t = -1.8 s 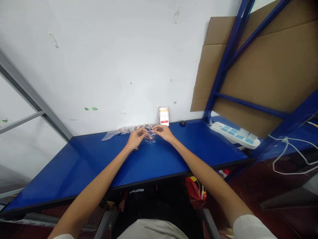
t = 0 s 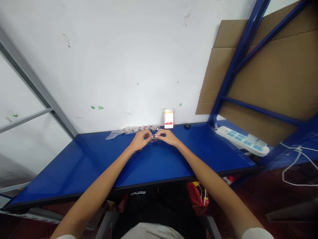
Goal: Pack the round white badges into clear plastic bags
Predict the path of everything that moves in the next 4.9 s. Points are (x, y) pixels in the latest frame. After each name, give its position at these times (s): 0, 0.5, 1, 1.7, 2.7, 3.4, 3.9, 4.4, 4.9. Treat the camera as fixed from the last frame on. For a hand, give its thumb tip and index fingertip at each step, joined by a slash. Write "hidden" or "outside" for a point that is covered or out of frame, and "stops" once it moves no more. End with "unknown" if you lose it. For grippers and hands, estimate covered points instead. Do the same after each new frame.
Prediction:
clear plastic bag with badges: (154, 139) (154, 139) (158, 137) (157, 134) (161, 128) (158, 127) stops
clear plastic bag: (112, 135) (112, 135) (112, 135) (112, 135) (112, 135) (112, 135) (112, 135) (116, 130) (124, 128)
left hand: (153, 136)/(152, 137) (153, 138)/(154, 135) (156, 141)/(158, 139) (155, 132)/(155, 134) (157, 124)/(156, 124) (140, 145)/(141, 145) (142, 146)/(143, 145) (123, 132)/(120, 127) (123, 126)/(125, 126)
right hand: (155, 136)/(155, 138) (157, 138)/(157, 140) (159, 134)/(156, 137) (161, 129)/(162, 129) (168, 128)/(165, 127) (160, 137)/(156, 137) (161, 136)/(158, 136) (163, 135)/(160, 134) (160, 136)/(156, 136)

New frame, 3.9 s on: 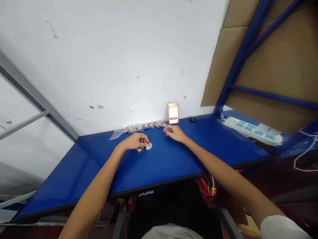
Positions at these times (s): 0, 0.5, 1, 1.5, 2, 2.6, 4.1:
clear plastic bag: (116, 135) (119, 130) (127, 127) (155, 130) (159, 135) (161, 136) (159, 134)
left hand: (149, 145)/(149, 144) (126, 132)/(122, 126) (127, 125)/(128, 125) (155, 132)/(153, 131) (156, 132)/(156, 131) (154, 133)/(152, 133) (155, 131)/(157, 130)
right hand: (168, 132)/(164, 132) (169, 131)/(166, 131) (167, 133)/(163, 133) (159, 133)/(158, 130) (161, 133)/(158, 133) (163, 133)/(159, 131) (159, 142)/(155, 129)

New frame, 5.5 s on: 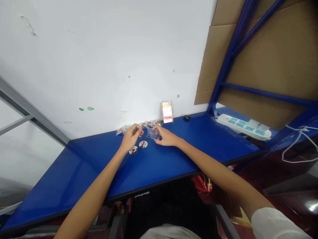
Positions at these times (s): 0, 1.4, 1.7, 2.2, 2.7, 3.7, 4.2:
clear plastic bag: (152, 133) (153, 135) (155, 131) (159, 131) (157, 133) (156, 139) (158, 140)
round white badge: (143, 144) (152, 136) (156, 134) (160, 135) (158, 136) (159, 142) (159, 142)
round white badge: (133, 150) (133, 150) (133, 150) (134, 149) (133, 147) (148, 128) (152, 135)
left hand: (142, 131)/(143, 132) (150, 133)/(150, 133) (145, 129)/(147, 126) (135, 152)/(137, 147) (133, 148)/(133, 148) (146, 132)/(147, 132) (150, 137)/(151, 137)
right hand: (156, 141)/(153, 131) (154, 143)/(151, 133) (156, 136)/(153, 131) (161, 132)/(155, 131) (159, 134)/(153, 132) (157, 138)/(151, 141) (157, 138)/(154, 143)

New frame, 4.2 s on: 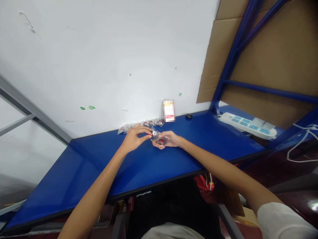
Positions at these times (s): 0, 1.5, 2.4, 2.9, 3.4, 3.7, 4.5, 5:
clear plastic bag: (160, 139) (159, 139) (158, 137) (160, 137) (157, 137) (154, 137) stops
round white badge: (155, 134) (158, 138) (160, 139) (162, 138) (159, 139) (154, 139) stops
left hand: (152, 136)/(153, 135) (153, 135)/(158, 133) (149, 132)/(152, 130) (155, 136)/(153, 130) (153, 133)/(151, 134) (151, 131)/(148, 134) (150, 133)/(149, 132) (147, 134)/(150, 129)
right hand: (159, 137)/(156, 142) (159, 137)/(155, 140) (160, 137)/(154, 139) (160, 134)/(155, 137) (159, 134)/(154, 134) (155, 133)/(154, 132) (154, 132)/(152, 132) (156, 131)/(154, 130)

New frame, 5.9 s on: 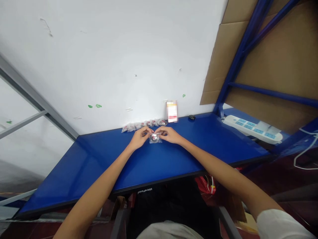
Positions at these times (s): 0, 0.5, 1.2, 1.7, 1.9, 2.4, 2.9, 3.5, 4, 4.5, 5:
clear plastic bag: (156, 137) (155, 138) (154, 137) (154, 135) (153, 135) (154, 136) (154, 139) (152, 139) (137, 129) (122, 130) (121, 129)
round white badge: (155, 137) (156, 138) (156, 137) (156, 134) (155, 134) (156, 136) (156, 138) (155, 138) (141, 129) hidden hidden
left hand: (152, 134)/(152, 135) (155, 136)/(152, 134) (154, 135)/(154, 134) (153, 132)/(155, 130) (153, 133)/(155, 131) (155, 134)/(155, 134) (155, 134)/(155, 136) (154, 135)/(153, 135) (139, 126)/(138, 127) (122, 131)/(125, 130) (120, 130)/(121, 129)
right hand: (158, 136)/(155, 135) (160, 135)/(157, 136) (157, 136)/(156, 135) (157, 133)/(157, 133) (157, 135)/(157, 133) (157, 133)/(157, 134) (156, 135)/(157, 135) (156, 134)/(157, 135) (158, 130)/(156, 128) (160, 131)/(158, 131) (160, 131)/(158, 131)

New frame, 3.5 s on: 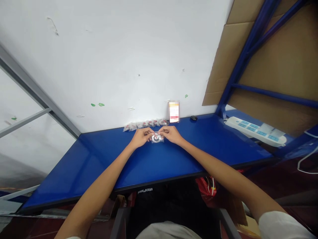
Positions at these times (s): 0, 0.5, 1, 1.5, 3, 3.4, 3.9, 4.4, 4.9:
clear plastic bag with badges: (165, 122) (165, 122) (165, 122) (165, 122) (166, 123) (164, 129) (164, 129) (166, 128) (168, 127)
clear plastic bag: (157, 137) (142, 127) (125, 128) (124, 128) (123, 132) stops
round white badge: (157, 137) (143, 128) hidden hidden hidden hidden hidden hidden hidden
left hand: (155, 134)/(154, 134) (140, 124)/(140, 126) (124, 129)/(126, 128) (122, 128)/(123, 128) (133, 128)/(135, 126) (134, 129)/(137, 129) (136, 131)/(139, 131) stops
right hand: (158, 133)/(158, 134) (160, 129)/(158, 128) (162, 130)/(160, 131) (162, 130)/(160, 131) (167, 129)/(163, 124) (163, 134)/(161, 128) (167, 130)/(163, 128) (167, 128)/(165, 126) (167, 126)/(167, 125)

